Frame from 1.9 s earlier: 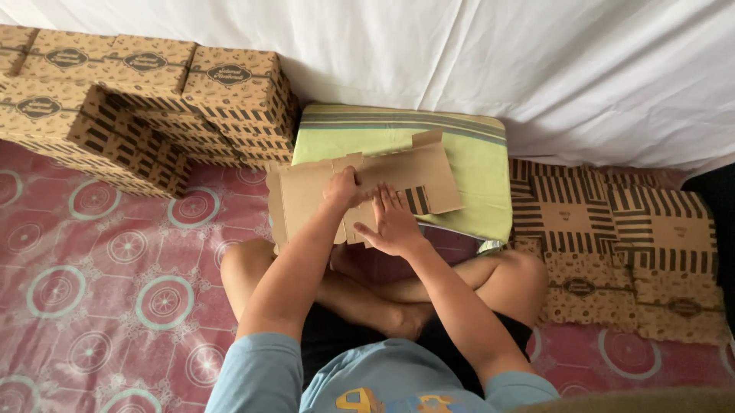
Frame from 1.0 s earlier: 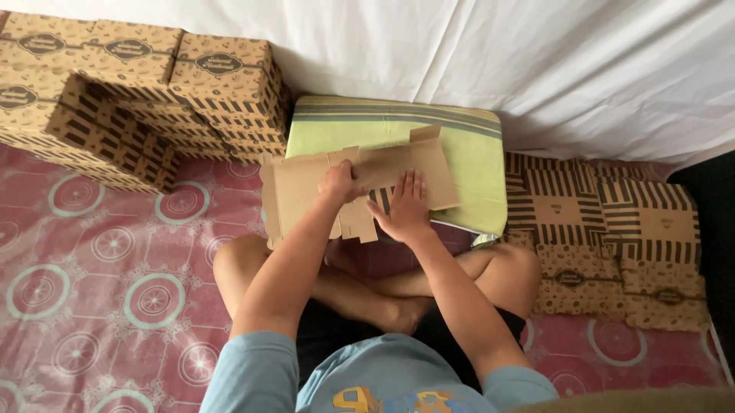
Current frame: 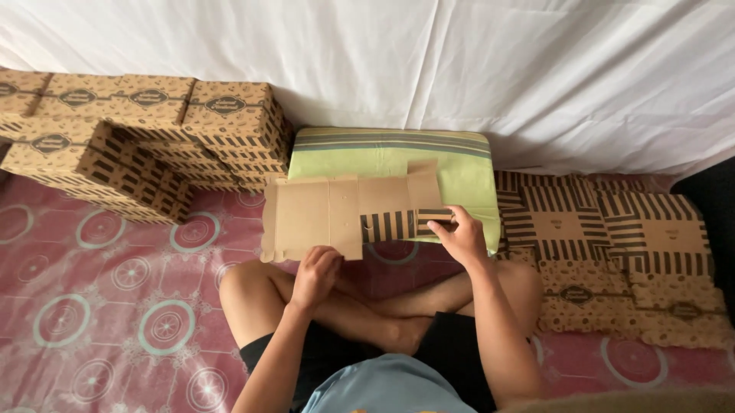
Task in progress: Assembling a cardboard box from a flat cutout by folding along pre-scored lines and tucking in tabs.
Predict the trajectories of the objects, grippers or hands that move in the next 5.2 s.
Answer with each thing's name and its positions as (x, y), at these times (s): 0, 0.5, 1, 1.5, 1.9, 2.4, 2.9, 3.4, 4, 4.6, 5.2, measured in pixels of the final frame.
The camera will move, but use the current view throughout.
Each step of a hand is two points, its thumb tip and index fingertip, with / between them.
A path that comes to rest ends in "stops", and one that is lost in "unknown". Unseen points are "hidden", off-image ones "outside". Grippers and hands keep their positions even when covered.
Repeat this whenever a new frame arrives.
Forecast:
printed brown cardboard box cutout: (354, 213) (352, 198) (353, 201) (350, 201) (348, 202) (348, 201) (350, 196) (364, 196) (366, 190) stops
left hand: (341, 259)/(343, 257) (374, 226)/(370, 209) (410, 224)/(398, 194) (408, 224)/(394, 193) (406, 224)/(391, 194) (406, 223)/(392, 194) (329, 256)/(332, 232) (370, 265)/(369, 218) (366, 213)/(354, 203) stops
right hand: (427, 225)/(444, 209) (414, 225)/(437, 207) (410, 236)/(436, 208) (437, 240)/(450, 210) (421, 236)/(442, 208) (430, 238)/(441, 211) (425, 225)/(440, 212) (461, 199)/(469, 203) (374, 247)/(382, 220) (360, 263)/(366, 225) (355, 262)/(356, 223)

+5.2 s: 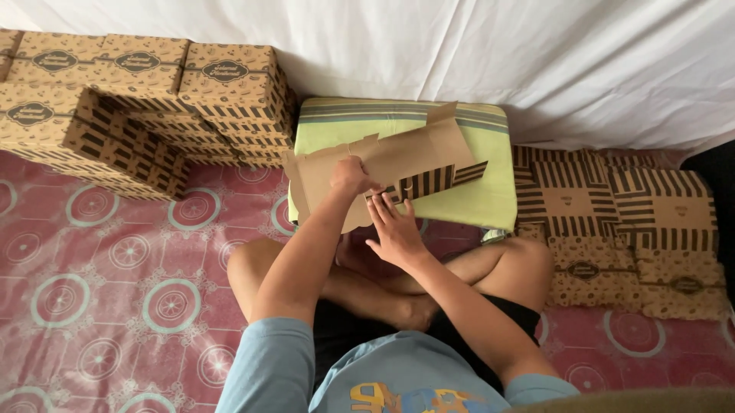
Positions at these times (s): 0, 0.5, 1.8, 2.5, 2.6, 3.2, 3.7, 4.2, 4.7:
printed brown cardboard box cutout: (382, 166) (382, 162) (383, 171) (384, 167) (385, 168) (367, 175) (376, 178) (365, 180) (362, 180)
left hand: (379, 191)/(365, 179) (377, 188)/(364, 178) (327, 222)/(328, 184) (308, 223)/(295, 215) (307, 222)/(291, 215) (283, 200)/(261, 201) (331, 185)/(284, 161) (365, 250)/(377, 225) (368, 260)/(365, 243)
right hand: (367, 241)/(369, 202) (371, 241)/(372, 201) (376, 231)/(371, 210) (373, 229)/(369, 206) (373, 230)/(369, 205) (450, 197)/(455, 187) (440, 234)/(446, 248) (444, 211)/(475, 185) (433, 236)/(420, 231)

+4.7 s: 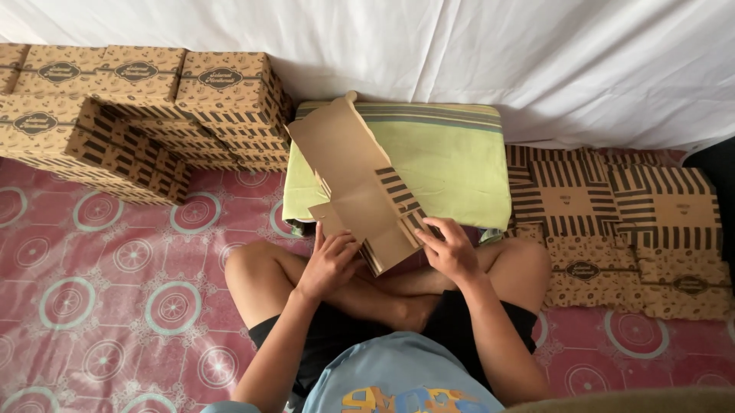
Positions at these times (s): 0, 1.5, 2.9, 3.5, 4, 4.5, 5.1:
printed brown cardboard box cutout: (356, 181) (355, 171) (356, 165) stops
left hand: (363, 261)/(359, 244) (348, 235)/(320, 204) (400, 213)/(399, 206) (400, 214)/(395, 208) (395, 216)/(393, 217) (390, 214)/(392, 216) (320, 206)/(293, 191)
right hand: (427, 236)/(414, 232) (421, 207)/(424, 203) (403, 212)/(408, 216) (402, 213)/(405, 218) (407, 215)/(408, 215) (401, 219)/(405, 215) (420, 204)/(418, 194)

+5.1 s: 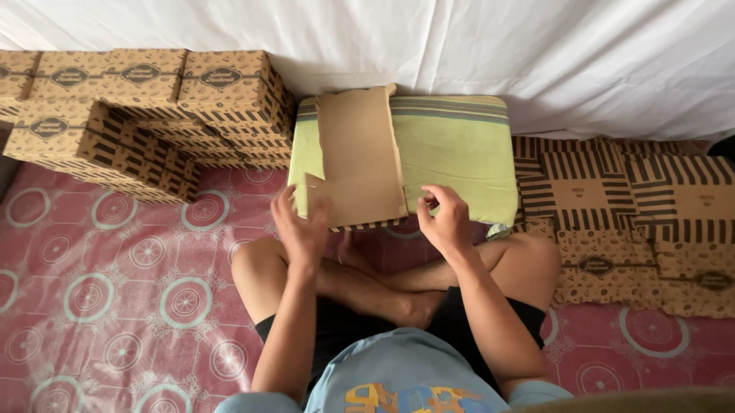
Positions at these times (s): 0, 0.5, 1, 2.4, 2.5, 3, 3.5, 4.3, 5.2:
printed brown cardboard box cutout: (361, 161) (367, 161) (374, 157) (374, 158) (374, 158) (375, 157) (371, 164) (372, 165) (380, 198)
left hand: (322, 202)/(296, 188) (327, 219)/(307, 208) (356, 219)/(324, 204) (354, 224)/(321, 213) (355, 225)/(325, 212) (366, 230)/(360, 220) (349, 221)/(338, 201) (361, 170)/(343, 164) (354, 180)/(346, 168)
right hand: (423, 199)/(421, 189) (333, 226)/(340, 218) (366, 228)/(362, 204) (361, 230)/(360, 219) (362, 229)/(362, 217) (370, 225)/(374, 208) (378, 216)/(381, 205) (383, 148)/(398, 152) (413, 173)/(419, 163)

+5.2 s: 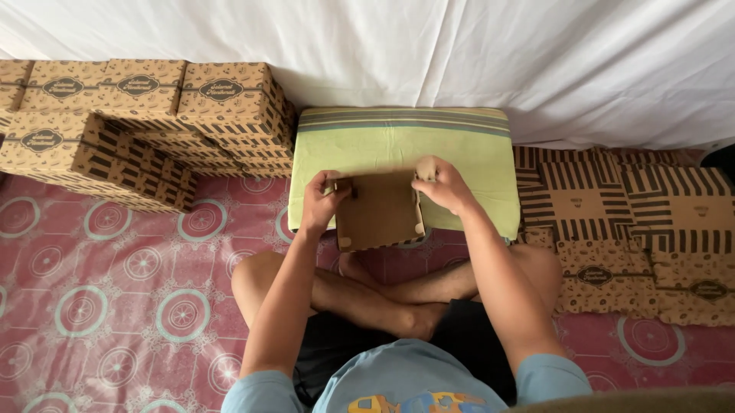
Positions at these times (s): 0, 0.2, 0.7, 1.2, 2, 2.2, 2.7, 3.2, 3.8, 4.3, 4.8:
printed brown cardboard box cutout: (379, 206) (378, 209) (366, 205) (368, 182) stops
left hand: (353, 189)/(344, 177) (344, 187)/(335, 183) (332, 174)/(298, 171) (391, 212)/(388, 167) (404, 194)/(400, 191) (405, 193)/(399, 190) (402, 192)/(399, 191) (398, 190)/(397, 194) (406, 197)/(400, 195) (401, 196)/(402, 198) (401, 194)/(397, 196)
right hand: (412, 182)/(418, 172) (414, 194)/(415, 179) (410, 194)/(415, 175) (412, 200)/(409, 180) (416, 207)/(414, 180) (421, 199)/(419, 182) (410, 197)/(419, 187) (409, 198)/(421, 188) (410, 195)/(418, 187) (415, 202)/(417, 191) (411, 197)/(413, 191)

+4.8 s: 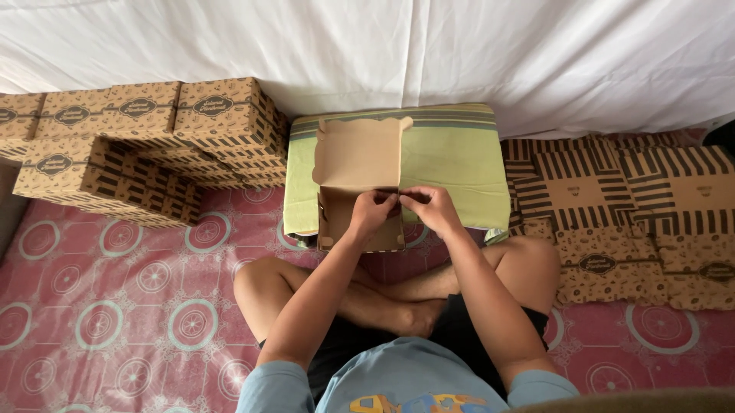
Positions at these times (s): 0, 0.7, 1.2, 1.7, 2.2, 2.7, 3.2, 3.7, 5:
printed brown cardboard box cutout: (361, 187) (389, 182) (384, 181) (383, 181) (383, 183) (381, 181) (387, 181) (383, 182) (387, 200)
left hand: (392, 195)/(390, 198) (355, 205)/(340, 193) (354, 218)/(342, 206) (351, 210)/(338, 205) (352, 207)/(336, 207) (352, 207)/(337, 206) (352, 206)/(342, 204) (350, 207)/(347, 200) (351, 179)/(330, 145)
right hand: (401, 198)/(404, 191) (433, 182)/(433, 177) (351, 195)/(364, 188) (357, 208)/(355, 201) (359, 210)/(356, 203) (356, 210)/(353, 206) (363, 207)/(368, 201) (365, 210)/(369, 204) (423, 158)/(429, 141)

